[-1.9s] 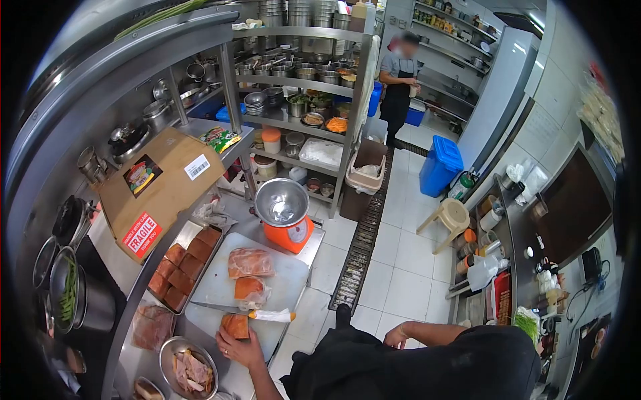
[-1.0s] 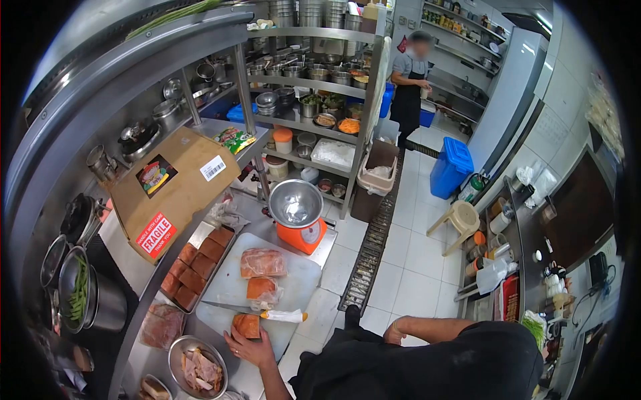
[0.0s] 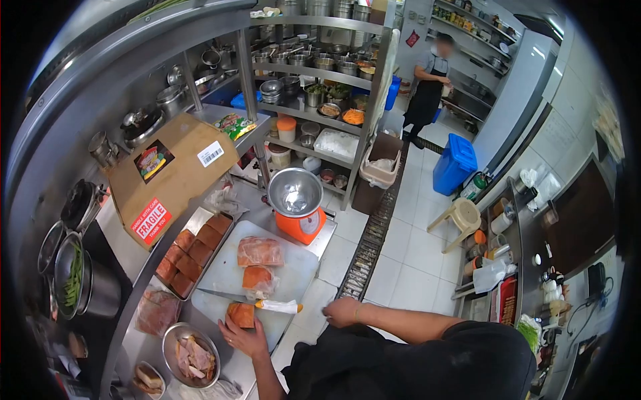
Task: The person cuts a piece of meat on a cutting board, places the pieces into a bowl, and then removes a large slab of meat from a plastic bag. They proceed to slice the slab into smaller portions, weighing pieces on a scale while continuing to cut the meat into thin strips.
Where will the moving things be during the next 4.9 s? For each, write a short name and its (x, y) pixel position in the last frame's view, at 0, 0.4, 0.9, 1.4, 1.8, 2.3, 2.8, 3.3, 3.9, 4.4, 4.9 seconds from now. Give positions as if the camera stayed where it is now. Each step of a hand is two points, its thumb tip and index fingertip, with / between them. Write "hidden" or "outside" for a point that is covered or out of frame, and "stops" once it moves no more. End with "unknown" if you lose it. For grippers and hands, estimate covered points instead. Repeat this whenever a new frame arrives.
kitchen knife with white and yellow handle: (251, 301) (251, 301) (243, 297) (257, 295) (266, 307) (263, 306) (262, 307) (264, 306) (266, 305) (260, 307) (260, 307)
square chunk of pork: (240, 315) (239, 314) (240, 312) (234, 315) (254, 235) (297, 192) (298, 194) (303, 190) (228, 261) (212, 236) (202, 219)
left hand: (255, 319)/(225, 315) (259, 326)/(221, 319) (255, 323)/(223, 313) (238, 321)/(231, 310) (266, 238)/(252, 232) (306, 204)/(282, 183) (310, 204)/(285, 176) (308, 198)/(288, 184) (244, 261)/(216, 263) (203, 215)/(195, 199) (206, 216)/(200, 214)
right hand: (331, 320)/(331, 316) (284, 309)/(278, 294) (271, 310)/(268, 296) (286, 307)/(283, 296) (289, 304)/(282, 297) (290, 300)/(285, 298) (292, 300)/(286, 298) (286, 303)/(275, 300) (289, 299)/(283, 293) stops

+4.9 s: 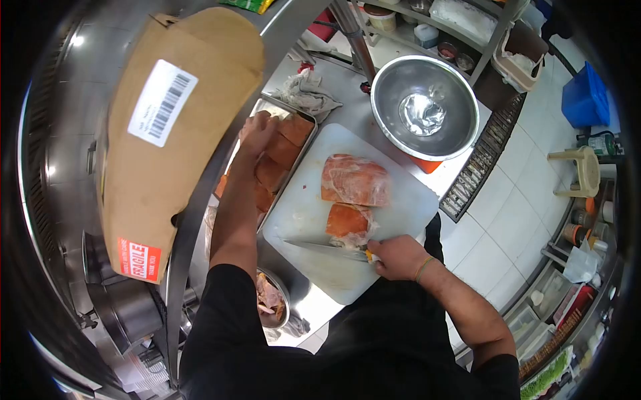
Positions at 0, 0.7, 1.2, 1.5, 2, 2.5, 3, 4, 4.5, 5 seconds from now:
kitchen knife with white and yellow handle: (346, 253) (387, 255) (446, 247) (445, 250) (407, 258) (385, 258) (383, 250) (396, 251) (399, 246) (390, 240)
square chunk of pork: (349, 221) (349, 221) (350, 215) (323, 221) (306, 219) (293, 236) (293, 236) (309, 244) (312, 251) (312, 251)
small piece of clear plastic wrap: (354, 238) (354, 238) (363, 218) (338, 230) (317, 236) (269, 281) (221, 335) hidden hidden hidden
left hand: (274, 119)/(267, 115) (251, 188)/(241, 175) (370, 234)/(328, 206) (338, 242)/(311, 214) (306, 248)/(301, 245) (262, 292)/(254, 288) (224, 346)/(222, 345) (324, 263)/(293, 233) (284, 211)/(277, 205) (253, 335)/(239, 336)
right hand: (380, 264)/(378, 250) (432, 273)/(430, 256) (485, 260)/(489, 244) (482, 266)/(487, 250) (439, 276)/(451, 264) (420, 276)/(432, 264) (417, 271)/(429, 260) (425, 275)/(435, 261) (426, 270)/(438, 259) (420, 264)/(431, 252)

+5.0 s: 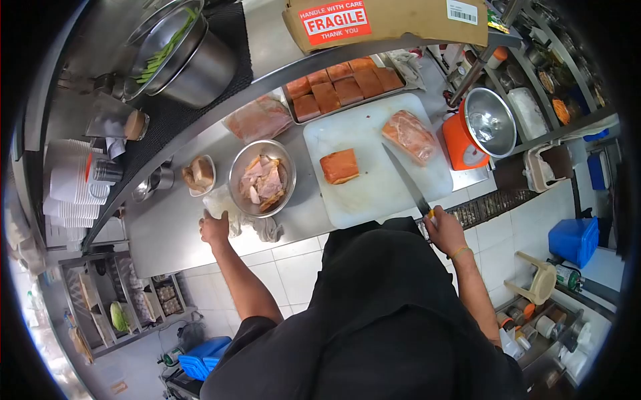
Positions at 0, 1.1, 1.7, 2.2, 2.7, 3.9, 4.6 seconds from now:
kitchen knife with white and yellow handle: (414, 190) (401, 195) (392, 186) (373, 171) (383, 172) (398, 168) (405, 176)
square chunk of pork: (340, 166) (366, 180) (366, 177) (367, 177) (360, 185) (358, 111) (497, 108)
left hand: (221, 216)/(205, 211) (367, 162)/(364, 154) (366, 161)/(363, 157) (366, 160)/(363, 155) (359, 166)/(354, 161) (379, 113)/(355, 96) (507, 131)/(505, 90)
right hand: (426, 220)/(436, 217) (415, 226)/(421, 221) (411, 217)/(413, 212) (394, 202)/(396, 199) (403, 197)/(405, 192) (411, 198)/(416, 195) (415, 199)/(414, 195)

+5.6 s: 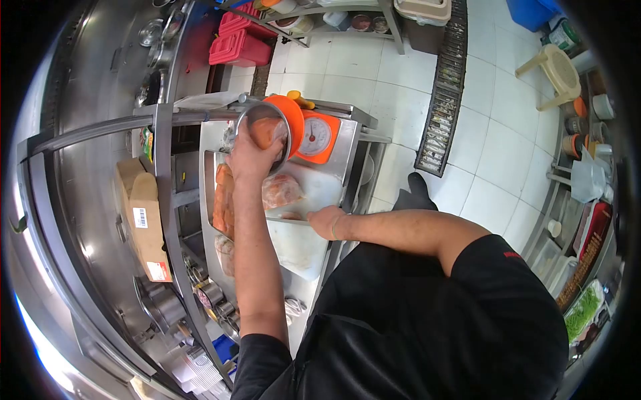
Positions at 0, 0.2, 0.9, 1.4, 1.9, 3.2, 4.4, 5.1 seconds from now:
kitchen knife with white and yellow handle: (294, 221) (296, 217) (293, 222) (293, 218) (293, 218) (292, 218) (350, 206) (353, 191)
square chunk of pork: (266, 133) (264, 132) (211, 186) (221, 158) (221, 160) stops
thin pork trimming: (290, 215) (290, 215) (290, 215) (290, 215) (290, 215) (290, 215) (290, 215) (248, 285)
left hand: (280, 143)/(245, 117) (281, 136)/(243, 120) (209, 181)/(211, 184) (211, 152)/(207, 164) (214, 153)/(208, 164) (200, 216)/(194, 215) (269, 210)/(254, 207) (251, 282)/(250, 283)
right hand: (318, 224)/(318, 222) (318, 227)/(317, 221) (315, 230)/(316, 218) (314, 230)/(317, 218) (314, 230)/(316, 217) (314, 229)/(316, 216) (386, 218)/(386, 204) (387, 206)/(390, 188)

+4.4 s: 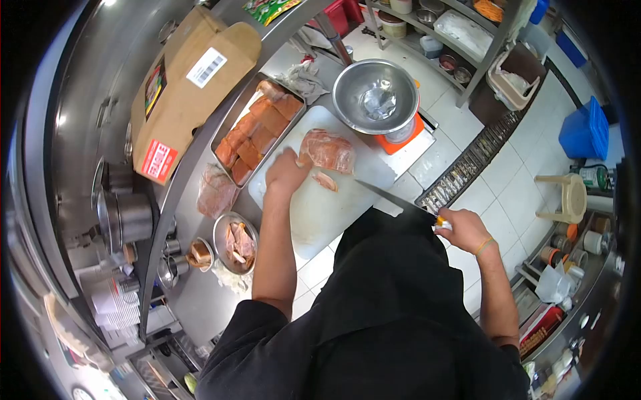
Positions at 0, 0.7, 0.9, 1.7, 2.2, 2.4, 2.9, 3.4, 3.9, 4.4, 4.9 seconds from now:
kitchen knife with white and yellow handle: (409, 206) (415, 194) (408, 181) (388, 201) (323, 201) (319, 202) (308, 201) (309, 195) (311, 189) (313, 188) (309, 184)
large slab of pork: (327, 151) (327, 151) (327, 151) (310, 177) (312, 187) (314, 185) (314, 184) (314, 182) (310, 183) stops
clear plastic bag: (330, 152) (330, 152) (330, 152) (314, 178) (313, 189) (315, 188) (315, 187) (315, 184) (311, 185) stops
thin pork trimming: (325, 181) (229, 236) hidden hidden hidden hidden hidden hidden hidden hidden hidden
left hand: (318, 166)/(297, 155) (240, 232)/(237, 232) (228, 254)/(213, 262) (316, 202)/(291, 175) (309, 213)/(290, 184) (312, 211)/(293, 183) stops
right hand: (439, 232)/(442, 220) (440, 222)/(448, 209) (428, 208)/(436, 198) (414, 228)/(421, 218) (346, 226)/(357, 215) (341, 230)/(351, 218) (330, 228)/(339, 219) (330, 219)/(337, 214) (333, 212)/(340, 206) (336, 211)/(341, 201) (330, 202)/(335, 195)

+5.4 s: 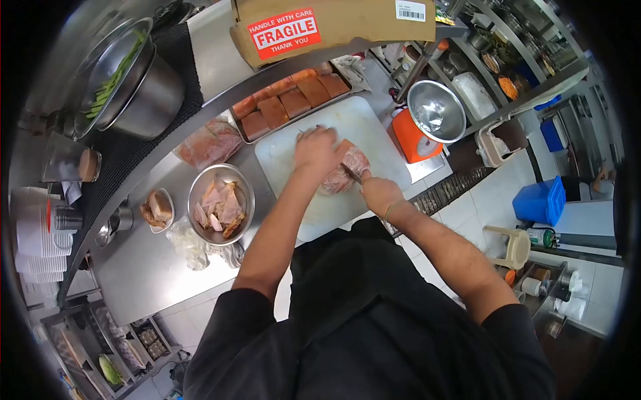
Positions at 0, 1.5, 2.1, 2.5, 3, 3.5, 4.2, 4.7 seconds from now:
kitchen knife with white and yellow handle: (347, 170) (343, 171) (343, 173) (369, 169) (378, 177) stops
large slab of pork: (344, 168) (344, 168) (344, 168) (340, 167) (332, 167) (333, 168) (325, 153) (325, 153)
clear plastic bag: (344, 171) (344, 171) (346, 172) (347, 174) (347, 168) (347, 181) (309, 171) (159, 246)
left hand: (346, 154)/(336, 143) (352, 136)/(353, 117) (343, 155)/(334, 132) (348, 192)/(338, 168) (345, 198)/(340, 194) (343, 192)/(344, 190) (274, 174)/(275, 165) (137, 258)/(134, 248)
right hand: (369, 189)/(369, 182) (364, 187)/(363, 184) (361, 190)/(363, 184) (381, 198)/(392, 190) (387, 210)/(398, 201) (387, 208)/(399, 201) (386, 210)/(397, 202) (388, 207)/(398, 197)

